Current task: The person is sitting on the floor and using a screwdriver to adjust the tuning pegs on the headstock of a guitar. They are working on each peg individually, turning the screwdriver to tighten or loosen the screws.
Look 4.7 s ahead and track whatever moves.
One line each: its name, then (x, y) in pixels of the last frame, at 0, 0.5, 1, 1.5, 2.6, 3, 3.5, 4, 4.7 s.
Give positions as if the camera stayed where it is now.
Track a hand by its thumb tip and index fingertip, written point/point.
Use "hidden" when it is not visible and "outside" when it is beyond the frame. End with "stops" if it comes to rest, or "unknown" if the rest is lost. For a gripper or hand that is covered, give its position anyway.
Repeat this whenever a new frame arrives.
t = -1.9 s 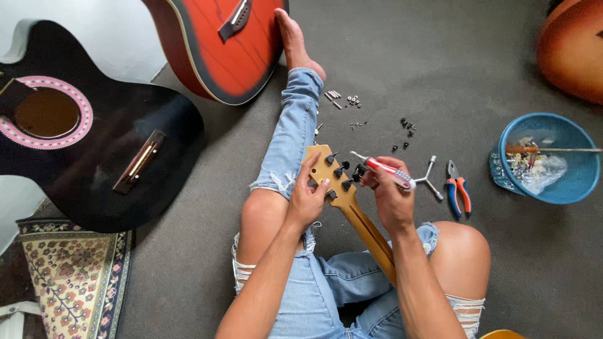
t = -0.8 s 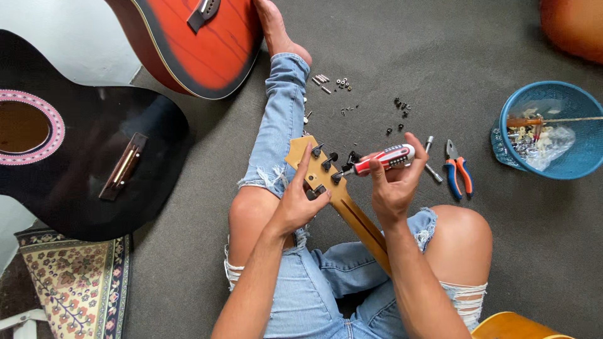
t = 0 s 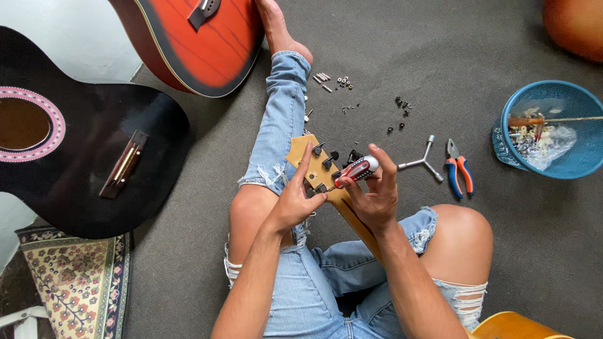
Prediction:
screwdriver with stars-and-stripes handle: (356, 171) (351, 175) (350, 176) (345, 182) (342, 186) stops
right hand: (341, 181)/(373, 147) (334, 187)/(365, 153) (334, 187)/(364, 155) (334, 193)/(347, 165) (328, 192)/(340, 176) (323, 193)/(337, 177) (329, 190)/(339, 174) (331, 190)/(337, 175) (326, 194)/(341, 178)

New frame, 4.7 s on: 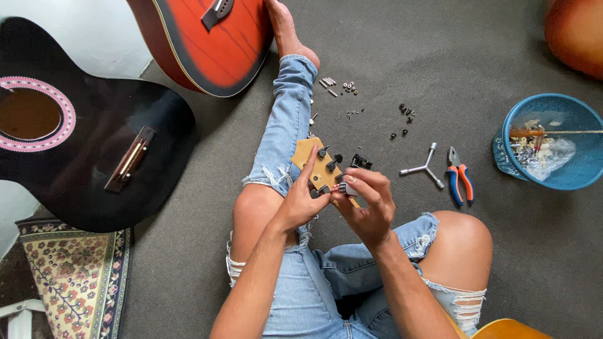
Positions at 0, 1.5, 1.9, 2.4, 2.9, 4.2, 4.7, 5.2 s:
right hand: (333, 194)/(349, 179) (338, 189)/(351, 174) (340, 190)/(357, 171) (334, 195)/(352, 179) (342, 191)/(354, 179) (345, 188)/(355, 180) (351, 189)/(357, 178) (355, 193)/(358, 177)

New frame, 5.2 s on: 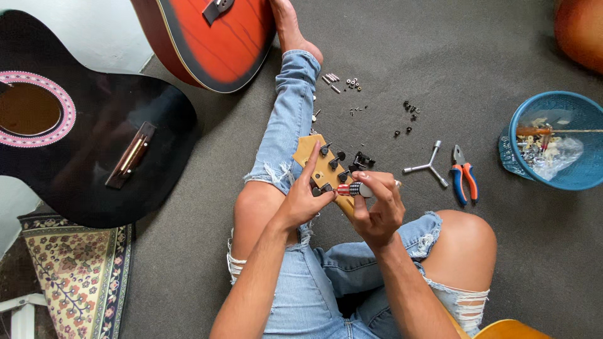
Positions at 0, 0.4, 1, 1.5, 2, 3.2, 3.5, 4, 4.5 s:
right hand: (358, 192)/(362, 176) (359, 190)/(365, 173) (354, 191)/(365, 169) (351, 185)/(360, 178) (358, 186)/(365, 170) (357, 186)/(369, 167) (363, 185)/(369, 167) (363, 185)/(368, 167) (355, 185)/(373, 160)

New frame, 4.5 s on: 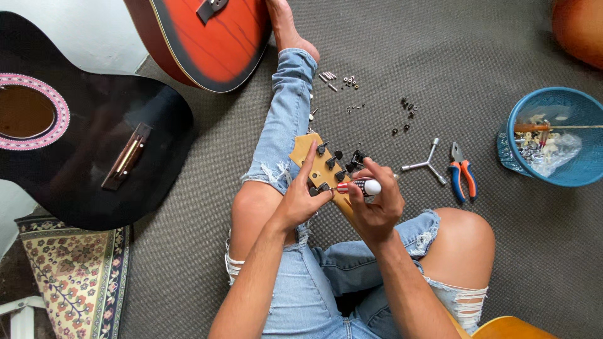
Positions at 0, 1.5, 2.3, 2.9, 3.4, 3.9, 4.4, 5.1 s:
right hand: (352, 184)/(369, 159) (362, 183)/(367, 164) (366, 179)/(371, 161) (367, 178)/(371, 161) (367, 182)/(368, 165) (365, 183)/(367, 168) (362, 184)/(365, 170) (367, 181)/(368, 171)

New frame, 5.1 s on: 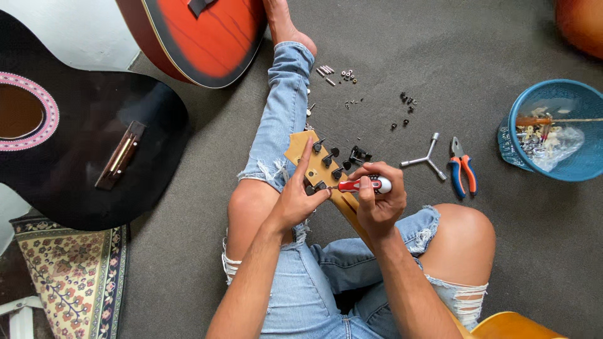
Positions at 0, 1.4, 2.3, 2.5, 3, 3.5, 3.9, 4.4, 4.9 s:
right hand: (365, 179)/(366, 168) (359, 185)/(361, 170) (352, 187)/(363, 171) (357, 183)/(367, 164) (361, 180)/(379, 170) (364, 181)/(371, 164) stops

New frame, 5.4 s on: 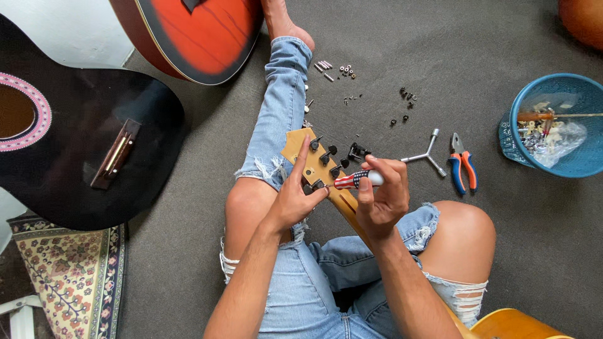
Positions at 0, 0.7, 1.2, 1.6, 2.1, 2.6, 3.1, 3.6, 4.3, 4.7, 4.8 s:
right hand: (363, 179)/(370, 158) (367, 175)/(372, 153) (372, 169)/(377, 145) (355, 180)/(375, 152) (341, 182)/(354, 169) (345, 183)/(355, 167) (346, 187)/(359, 166) (345, 189)/(360, 165) (352, 188)/(363, 161) stops

